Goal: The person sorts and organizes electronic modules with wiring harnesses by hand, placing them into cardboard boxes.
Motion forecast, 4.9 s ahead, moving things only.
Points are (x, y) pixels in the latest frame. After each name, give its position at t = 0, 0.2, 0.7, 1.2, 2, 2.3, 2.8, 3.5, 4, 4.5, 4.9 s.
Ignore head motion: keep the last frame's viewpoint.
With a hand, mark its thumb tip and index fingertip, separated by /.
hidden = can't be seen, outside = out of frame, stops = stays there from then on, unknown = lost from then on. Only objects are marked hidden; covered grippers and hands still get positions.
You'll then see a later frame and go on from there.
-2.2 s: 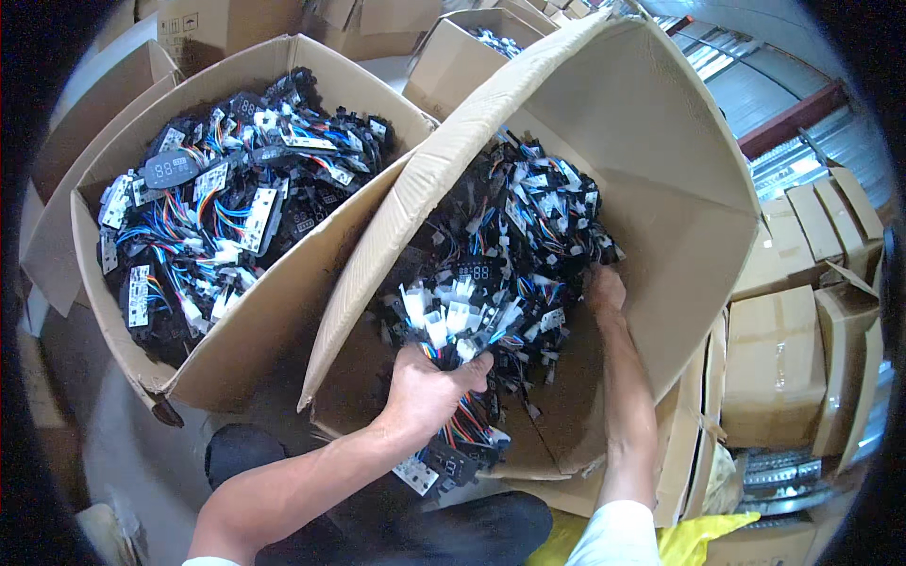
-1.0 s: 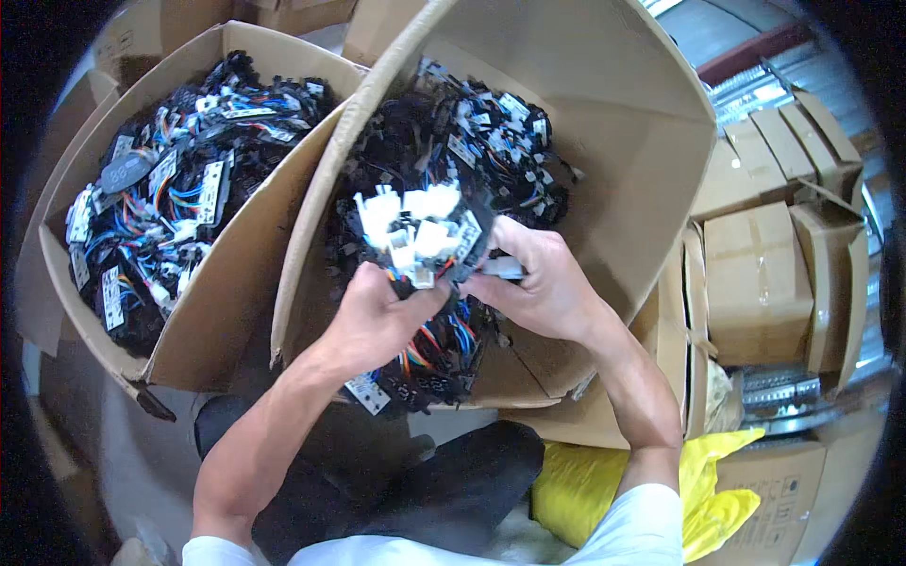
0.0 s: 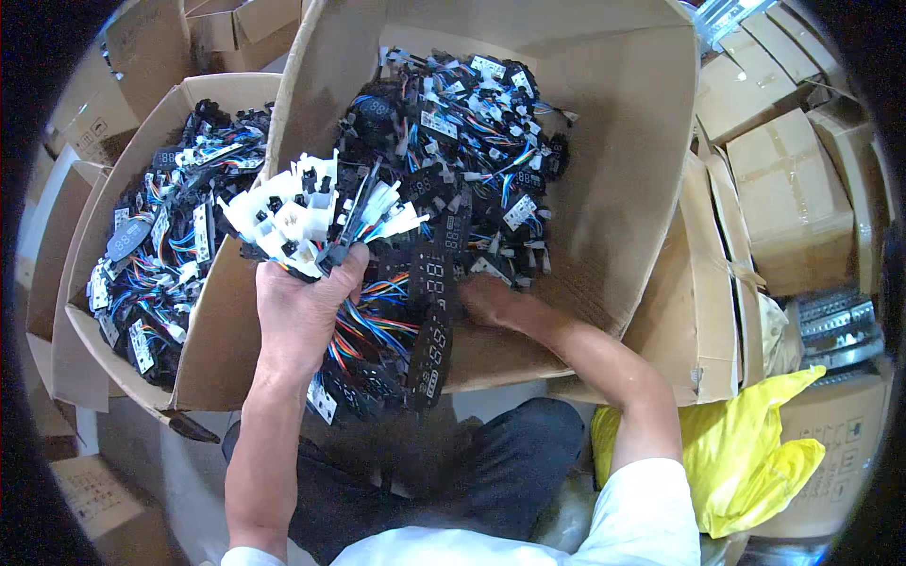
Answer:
bundle of wired display modules: (354, 290) (348, 293) (356, 290) (384, 291) (401, 292) (383, 297) (418, 275) (375, 276) (409, 285) (272, 352) (73, 249)
black module with wiring harness: hidden (504, 223) (535, 161) (450, 213) (434, 227) hidden hidden hidden hidden hidden hidden
black module with wiring harness: hidden hidden hidden hidden hidden hidden (538, 144) (461, 163) (465, 252) (382, 358) hidden
left hand: (365, 253)/(353, 241) (359, 258)/(347, 250) (371, 261)/(370, 244) (409, 252)/(408, 235) (435, 273)/(426, 254) (419, 264)/(415, 263) (439, 262)/(430, 256) (409, 233)/(399, 208) (458, 269)/(455, 232) (280, 365)/(288, 337) (102, 256)/(102, 238)
right hand: (465, 301)/(459, 284) (482, 247)/(482, 242) (537, 167)/(539, 165) (437, 226)/(427, 252) (424, 232)/(410, 250) (511, 118)/(530, 108) (564, 121)/(566, 116) (540, 150)/(550, 149) (439, 187)/(443, 208) (559, 169)/(526, 161) (454, 323)/(445, 321)

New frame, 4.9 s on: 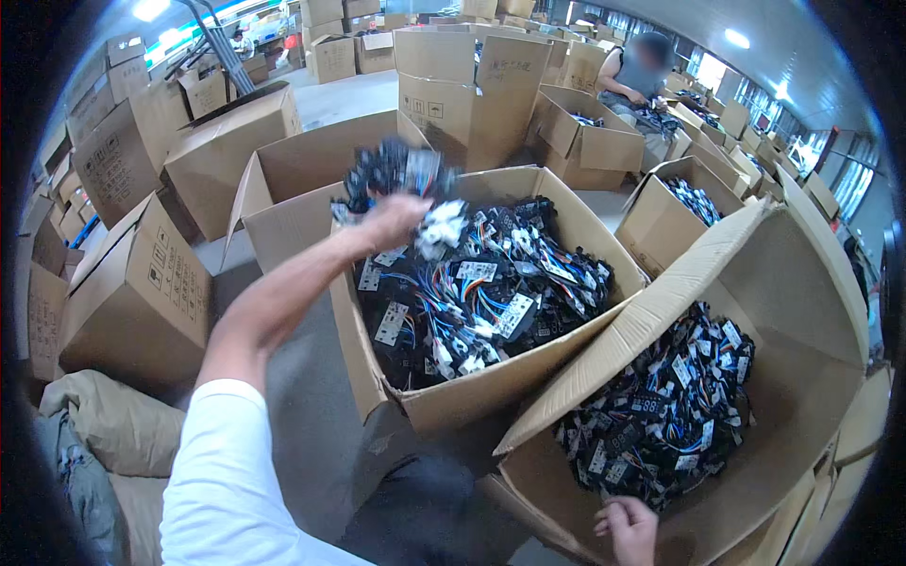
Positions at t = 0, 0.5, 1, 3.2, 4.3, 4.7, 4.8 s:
bundle of wired display modules: (401, 195) (392, 204) (436, 142) hidden hidden hidden hidden
left hand: (419, 231)/(431, 220) (420, 222)/(427, 214) (495, 104)/(479, 94) unknown
right hand: (617, 509)/(609, 504) (570, 514)/(567, 512) (565, 514)/(565, 506) (573, 545)/(583, 517) (496, 489)/(501, 465) (420, 428)/(428, 389) (421, 422)/(432, 398)

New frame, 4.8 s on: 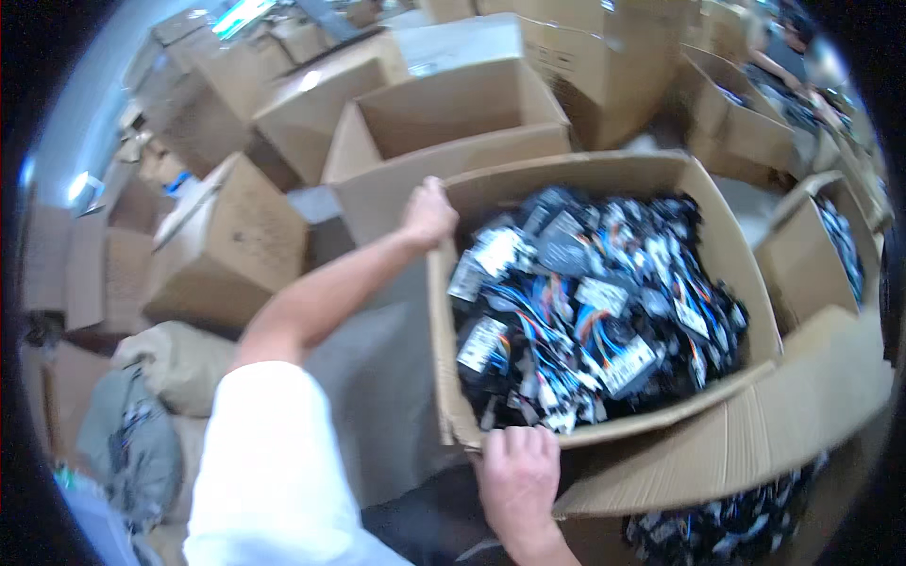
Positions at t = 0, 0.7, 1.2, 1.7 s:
open cardboard box full of wired modules: (597, 304) (582, 284) (598, 306) (598, 306)
left hand: (442, 205)/(442, 197) (423, 301)/(428, 256) (274, 428)/(270, 441) (382, 197)/(394, 229)
right hand: (482, 463)/(500, 445) (472, 451)/(475, 445) (471, 531)/(485, 529) outside

